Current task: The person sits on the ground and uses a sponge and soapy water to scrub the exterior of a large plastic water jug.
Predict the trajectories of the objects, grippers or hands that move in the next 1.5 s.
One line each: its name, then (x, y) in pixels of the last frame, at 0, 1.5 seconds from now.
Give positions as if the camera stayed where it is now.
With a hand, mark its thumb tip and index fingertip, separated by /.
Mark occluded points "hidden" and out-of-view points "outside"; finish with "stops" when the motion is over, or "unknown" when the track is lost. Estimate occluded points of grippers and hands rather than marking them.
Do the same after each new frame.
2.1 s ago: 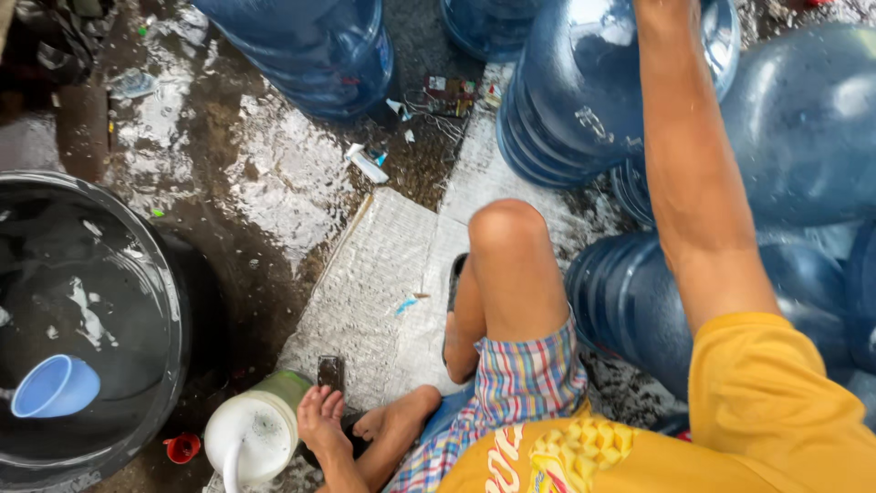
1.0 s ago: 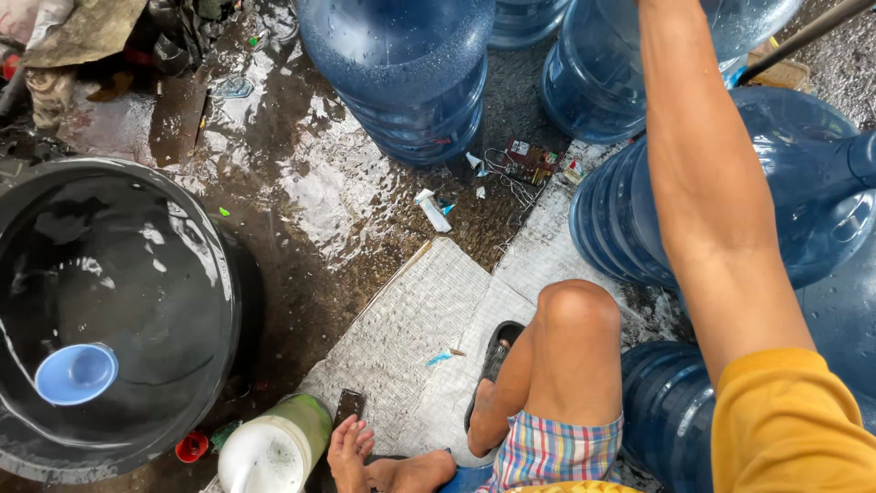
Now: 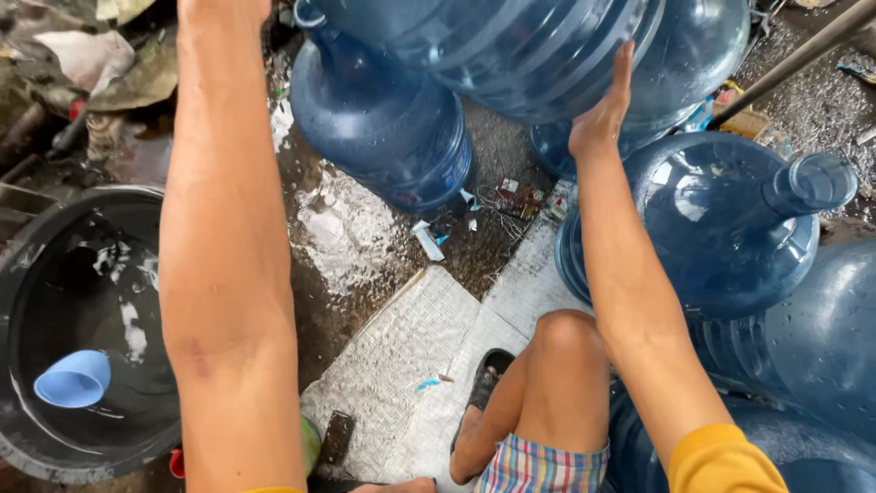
large blue plastic water jug: (506, 48) (323, 391)
left hand: (272, 17)/outside (248, 397)/(259, 370)
right hand: (631, 58)/(626, 45) (273, 367)/(279, 333)

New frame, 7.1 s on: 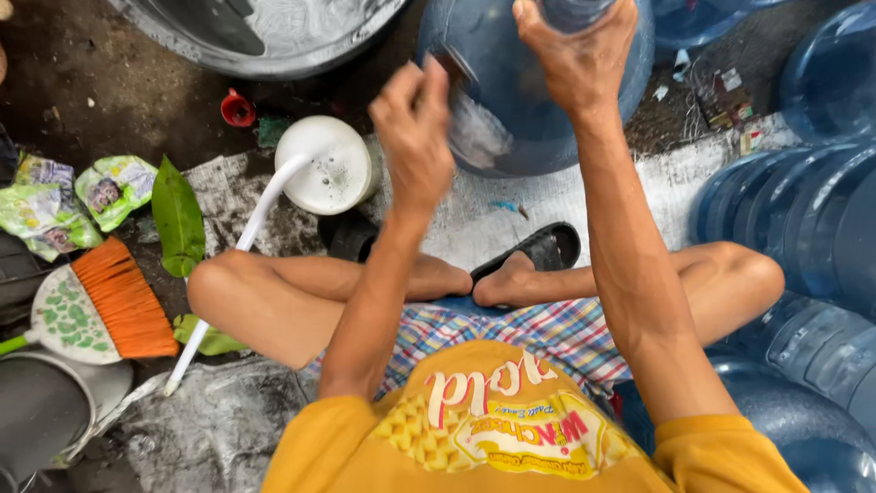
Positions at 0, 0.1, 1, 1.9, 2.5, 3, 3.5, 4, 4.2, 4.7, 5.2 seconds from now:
large blue plastic water jug: (537, 75) (537, 75) (544, 75) (528, 76) (513, 76) (523, 80) (534, 77) (532, 88) (525, 82) (534, 78) (527, 60)
dark scrub brush with white bristles: (452, 68) (449, 69) (533, 156) (423, 90) (422, 131) (486, 174) (428, 92) (443, 145) (444, 148) (431, 82) (445, 139)
left hand: (450, 117)/(447, 83) (442, 113)/(436, 75) (487, 165)/(521, 131) (434, 125)/(413, 92) (439, 147)/(413, 122) (473, 170)/(467, 147) (449, 133)/(429, 99) (465, 161)/(427, 133) (464, 165)/(437, 148) (435, 102)/(409, 74) (450, 144)/(424, 121)

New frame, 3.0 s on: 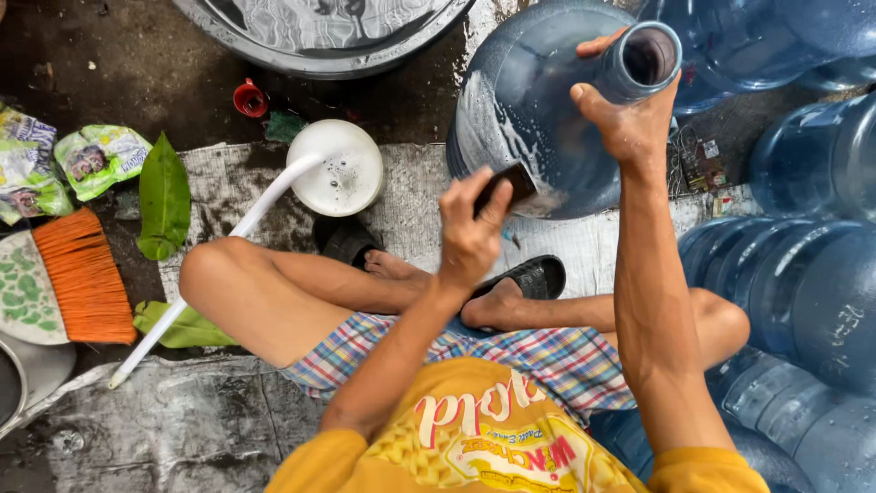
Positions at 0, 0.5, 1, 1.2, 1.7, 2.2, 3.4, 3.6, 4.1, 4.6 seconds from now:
large blue plastic water jug: (558, 107) (568, 106) (568, 115) (565, 109) (572, 107) (567, 89) (566, 93) (575, 100) (593, 105) (590, 102)
dark scrub brush with white bristles: (505, 189) (460, 104) (464, 156) (464, 159) (457, 95) (463, 150) (506, 129) (496, 74) (505, 94) (553, 187)
left hand: (491, 183)/(493, 161) (473, 145)/(460, 110) (481, 174)/(452, 142) (481, 178)/(456, 158) (458, 114)/(436, 84) (469, 156)/(444, 131) (487, 157)/(503, 126) (486, 114)/(507, 78) (506, 117)/(540, 87) (513, 180)/(561, 161)
right hand: (575, 75)/(598, 47) (572, 71)/(590, 46) (574, 64)/(604, 38) (564, 45)/(649, 19) (598, 60)/(638, 32) (593, 63)/(628, 24) (594, 64)/(626, 27) (597, 64)/(632, 33) (596, 59)/(632, 26) (600, 59)/(637, 23)

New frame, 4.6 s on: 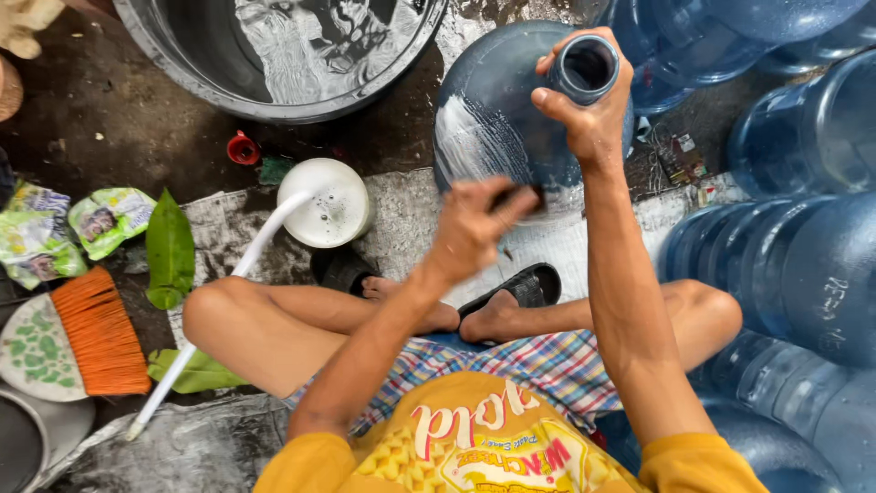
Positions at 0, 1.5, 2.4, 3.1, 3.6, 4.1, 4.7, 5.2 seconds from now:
large blue plastic water jug: (531, 120) (529, 114) (530, 125) (506, 139) (524, 146) (522, 149) (525, 144) (536, 146)
dark scrub brush with white bristles: (517, 201) (455, 194) (484, 196) (403, 206) (416, 225) (482, 215) (506, 231) (524, 243)
left hand: (482, 199)/(520, 176) (463, 195)/(412, 168) (465, 211)/(480, 188) (404, 208)/(388, 183) (417, 225)/(387, 200) (488, 214)/(458, 171) (524, 239)/(473, 203) (544, 253)/(494, 213)
right hand: (532, 83)/(560, 49) (532, 79)/(555, 48) (532, 84)/(561, 52) (535, 73)/(599, 45) (658, 69)/(685, 51) (658, 63)/(676, 48) (661, 73)/(680, 46) (676, 72)/(693, 43)

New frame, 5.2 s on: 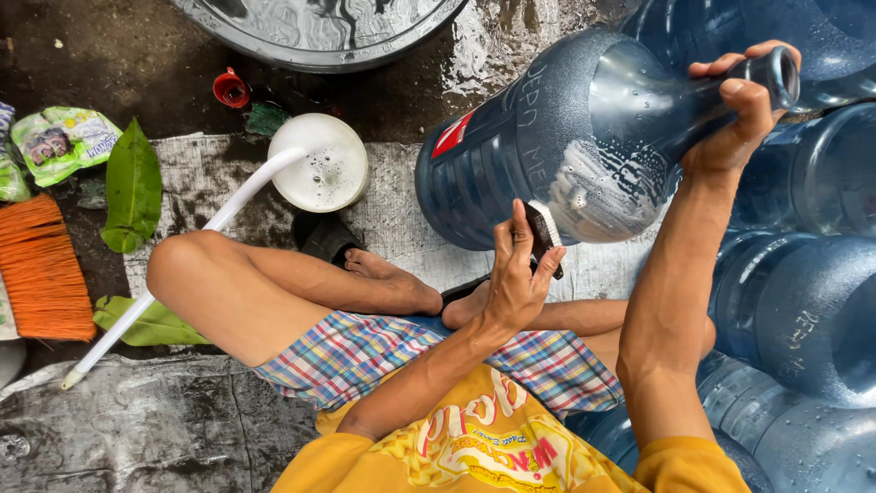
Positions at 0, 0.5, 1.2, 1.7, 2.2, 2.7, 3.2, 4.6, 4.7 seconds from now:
large blue plastic water jug: (568, 140) (569, 144) (575, 148) (582, 156) (580, 146) (581, 139) (580, 153) (586, 137) (580, 129)
dark scrub brush with white bristles: (541, 238) (545, 244) (524, 193) (556, 168) (536, 146) (542, 99) (545, 58) (577, 69) (586, 144)
left hand: (559, 251)/(516, 203) (563, 257)/(517, 208) (538, 191)/(502, 151) (563, 167)/(544, 116) (551, 149)/(522, 96) (558, 117)/(530, 59) (565, 71)/(551, 31) (579, 101)/(618, 49) (582, 167)/(640, 114)
right hand: (731, 88)/(752, 60) (733, 92)/(753, 62) (738, 105)/(755, 77) (733, 120)/(747, 86) (722, 104)/(737, 78) (731, 105)/(744, 92) (726, 117)/(741, 107) (704, 75)/(728, 67) (705, 64)/(731, 58)

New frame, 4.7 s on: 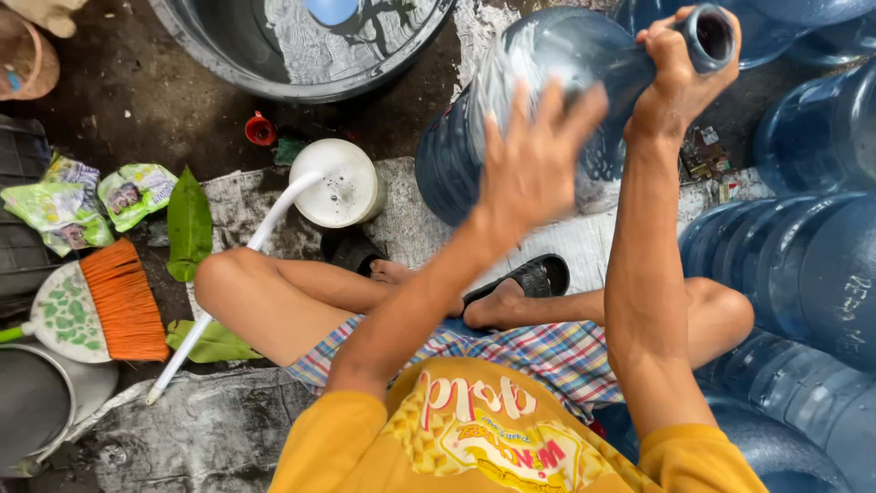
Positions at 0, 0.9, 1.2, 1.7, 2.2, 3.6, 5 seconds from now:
large blue plastic water jug: (547, 116) (565, 129) (571, 137) (577, 141) (564, 150) (574, 137) (561, 133)
dark scrub brush with white bristles: (554, 130) (515, 169) (353, 168) (355, 171) (557, 25) (552, 129) (531, 201)
left hand: (554, 153)/(601, 92) (521, 169)/(502, 115) (360, 175)/(359, 161) (370, 169)/(374, 145) (568, 54)/(566, 0) (586, 151)/(585, 72) (552, 187)/(527, 139)
right hand: (658, 33)/(682, 22) (710, 61)/(725, 49) (712, 83)/(732, 59) (708, 71)/(745, 50) (670, 72)/(695, 61) (704, 89)/(724, 79) (705, 63)/(722, 58)

